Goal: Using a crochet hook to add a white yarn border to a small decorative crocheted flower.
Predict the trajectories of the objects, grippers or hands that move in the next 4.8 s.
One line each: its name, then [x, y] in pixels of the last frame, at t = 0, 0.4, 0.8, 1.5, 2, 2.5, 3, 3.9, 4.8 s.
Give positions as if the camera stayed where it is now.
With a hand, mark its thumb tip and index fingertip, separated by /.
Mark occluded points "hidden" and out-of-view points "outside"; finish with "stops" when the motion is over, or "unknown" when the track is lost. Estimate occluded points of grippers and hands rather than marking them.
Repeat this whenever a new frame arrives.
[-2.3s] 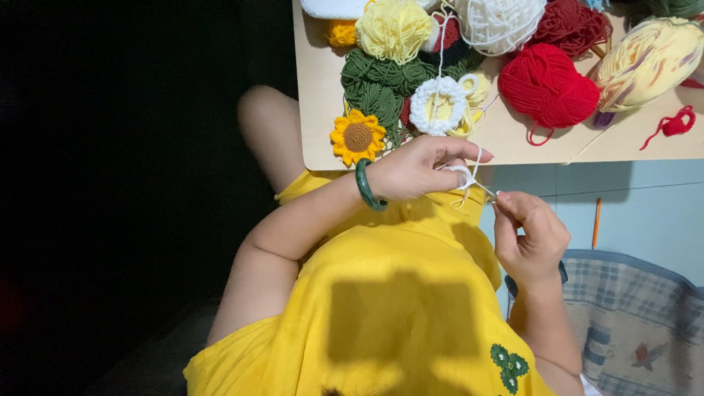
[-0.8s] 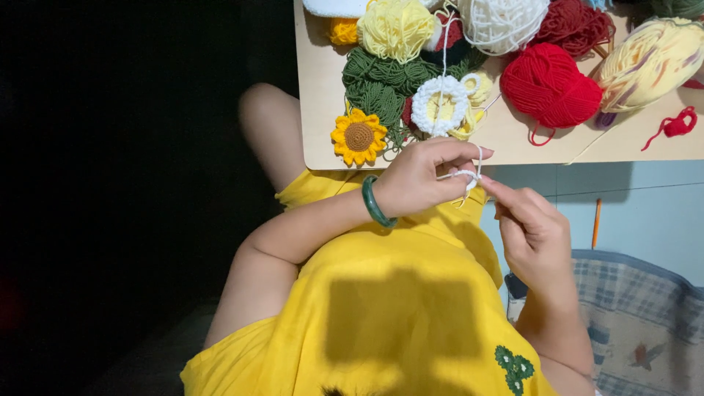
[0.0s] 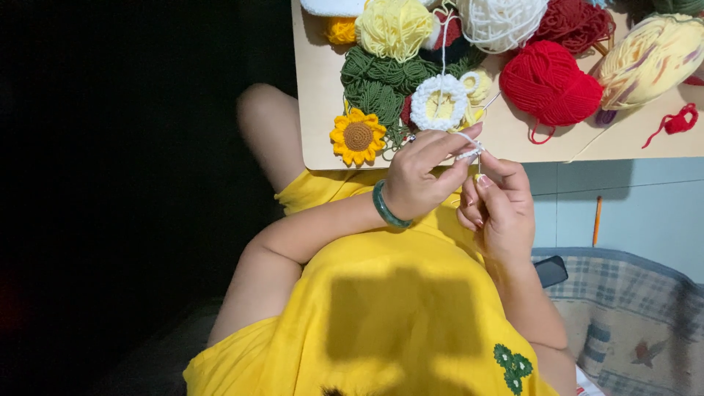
yellow-handled crochet hook: [480, 176] [481, 177] [485, 184] [488, 190] [487, 186] [487, 188] [493, 186] [494, 195] [492, 186]
small white crochet piece: [469, 155] [470, 166] [464, 169] [476, 173] [472, 174] [463, 176] [470, 175] [478, 183] [471, 169]
left hand: [467, 157]/[479, 134] [471, 167]/[479, 132] [461, 164]/[476, 141] [471, 171]/[492, 159] [473, 175]/[488, 138] [461, 173]/[485, 143] [468, 175]/[490, 133] [475, 184]/[499, 143] [472, 167]/[490, 144]
right hand: [483, 180]/[484, 157] [492, 178]/[482, 160] [505, 196]/[480, 172] [495, 193]/[489, 163] [491, 187]/[493, 174] [500, 196]/[488, 191] [504, 195]/[494, 189] [499, 199]/[495, 166] [507, 198]/[487, 172]

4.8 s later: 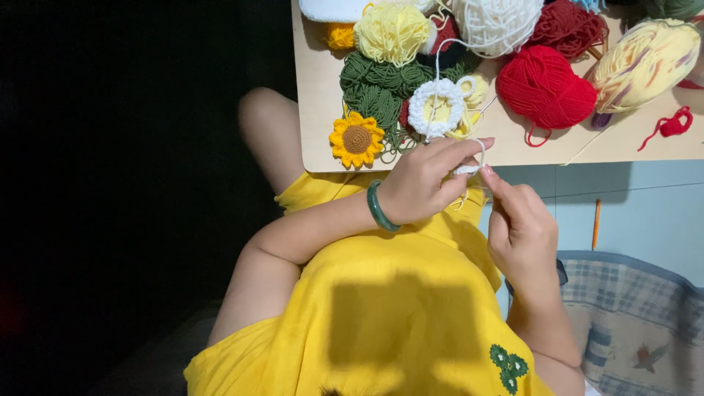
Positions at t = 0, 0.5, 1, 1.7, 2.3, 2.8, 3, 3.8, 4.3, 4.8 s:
yellow-handled crochet hook: [489, 187] [486, 179] [486, 186] [485, 189] [490, 182] [490, 195] [499, 207] [493, 205] [494, 202] [497, 200]
small white crochet piece: [469, 171] [477, 167] [468, 172] [473, 174] [468, 168] [465, 171] [475, 183] [470, 193] [471, 190] [474, 187]
left hand: [469, 168]/[487, 146] [476, 173]/[485, 132] [464, 170]/[483, 141] [467, 171]/[492, 159] [468, 175]/[479, 135] [467, 176]/[490, 150] [475, 190]/[497, 161] [465, 190]/[483, 175] [466, 188]/[483, 164] [468, 185]/[485, 163]
right hand: [505, 199]/[485, 173] [489, 183]/[496, 170] [507, 201]/[483, 174] [491, 193]/[489, 175] [495, 187]/[493, 182] [502, 203]/[492, 198] [505, 210]/[502, 195] [499, 213]/[486, 192] [501, 208]/[488, 183] [502, 206]/[496, 183]

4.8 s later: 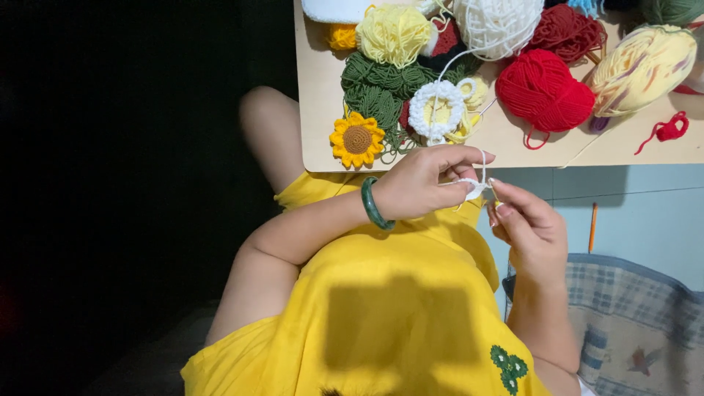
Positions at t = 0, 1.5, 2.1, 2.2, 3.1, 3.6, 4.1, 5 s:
yellow-handled crochet hook: [497, 202] [480, 182] [484, 183] [484, 184] [486, 192] [489, 180] [490, 186] [492, 202]
small white crochet piece: [474, 189] [469, 163] [474, 174] [471, 174] [469, 173] [475, 170] [468, 174] [476, 186]
left hand: [468, 187]/[485, 165] [470, 161]/[482, 145] [469, 171]/[480, 126] [465, 171]/[479, 129] [472, 173]/[492, 142] [474, 174]/[490, 133] [467, 175]/[488, 143] [475, 187]/[500, 156]
right hand: [502, 209]/[496, 185] [483, 185]/[480, 160] [490, 183]/[486, 165] [495, 189]/[482, 168] [491, 199]/[485, 168] [491, 185]/[503, 172] [499, 193]/[494, 189] [495, 206]/[491, 177]

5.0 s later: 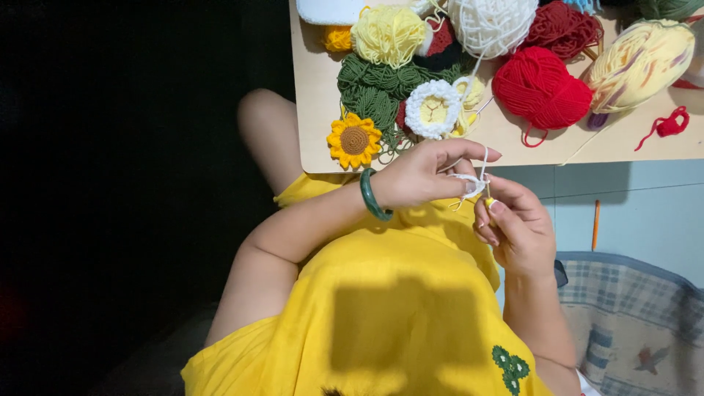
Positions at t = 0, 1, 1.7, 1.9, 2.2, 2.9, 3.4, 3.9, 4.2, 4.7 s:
yellow-handled crochet hook: [489, 201] [488, 199] [482, 187] [482, 180] [483, 180] [482, 181] [483, 187] [486, 194] [481, 190] [484, 187]
small white crochet piece: [473, 186] [466, 181] [466, 168] [466, 164] [471, 165] [476, 170] [462, 175] [469, 179] [471, 177] [474, 187]
left hand: [472, 187]/[496, 155] [463, 178]/[483, 155] [478, 168]/[494, 164] [471, 162]/[483, 140] [472, 160]/[485, 143] [470, 172]/[479, 128] [460, 173]/[473, 137] [463, 178]/[482, 144] [464, 174]/[487, 157] [474, 182]/[492, 141]
right hand: [493, 205]/[488, 176] [506, 210]/[484, 190] [490, 191]/[481, 167] [495, 186]/[482, 162] [496, 190]/[482, 167] [486, 184]/[491, 169] [502, 196]/[477, 174] [489, 201]/[484, 165] [486, 194]/[482, 166] [486, 193]/[488, 173]

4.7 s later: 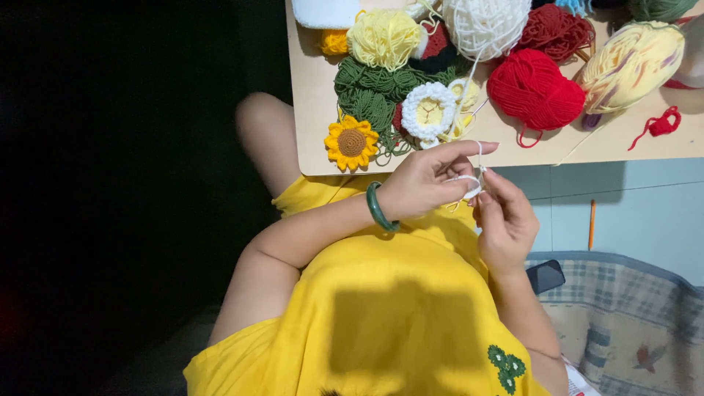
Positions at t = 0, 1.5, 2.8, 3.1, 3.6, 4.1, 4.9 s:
small white crochet piece: [472, 188] [455, 188] [468, 190] [468, 188] [469, 179] [471, 169] [473, 179]
left hand: [472, 184]/[490, 143] [456, 186]/[481, 163] [468, 188]/[487, 162] [464, 183]/[480, 161] [472, 169]/[490, 163] [470, 165]/[482, 147] [469, 177]/[478, 136]
right hand: [484, 195]/[485, 175] [497, 209]/[482, 205] [505, 206]/[485, 192] [503, 210]/[481, 193] [488, 196]/[473, 176] [489, 189]/[481, 170] [493, 190]/[485, 174]

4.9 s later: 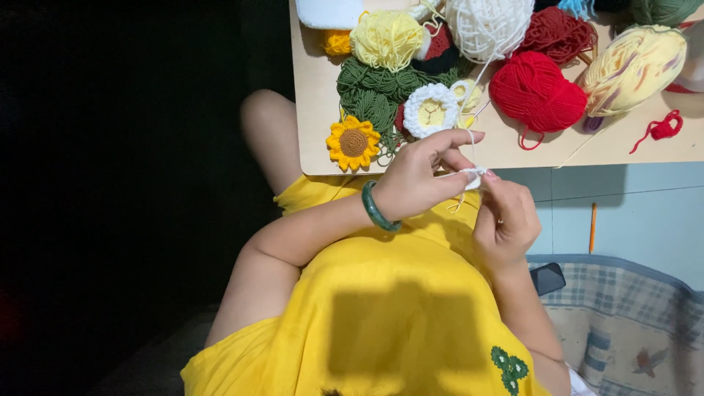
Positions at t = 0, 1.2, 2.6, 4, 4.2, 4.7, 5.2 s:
yellow-handled crochet hook: [484, 185] [485, 187] [491, 205] [480, 184] [480, 183] [486, 200] [488, 192]
small white crochet piece: [473, 178] [479, 171] [474, 192] [470, 168] [471, 171] [464, 177] [484, 181]
left hand: [469, 177]/[478, 136] [480, 174]/[503, 152] [470, 192]/[491, 169] [471, 171]/[483, 143] [474, 176]/[484, 144] [464, 178]/[479, 161] [483, 179]/[496, 174]
right hand: [493, 190]/[485, 174] [491, 190]/[492, 170] [494, 208]/[491, 178] [483, 190]/[489, 168] [485, 186]/[488, 170] [495, 207]/[479, 180] [494, 196]/[495, 178]

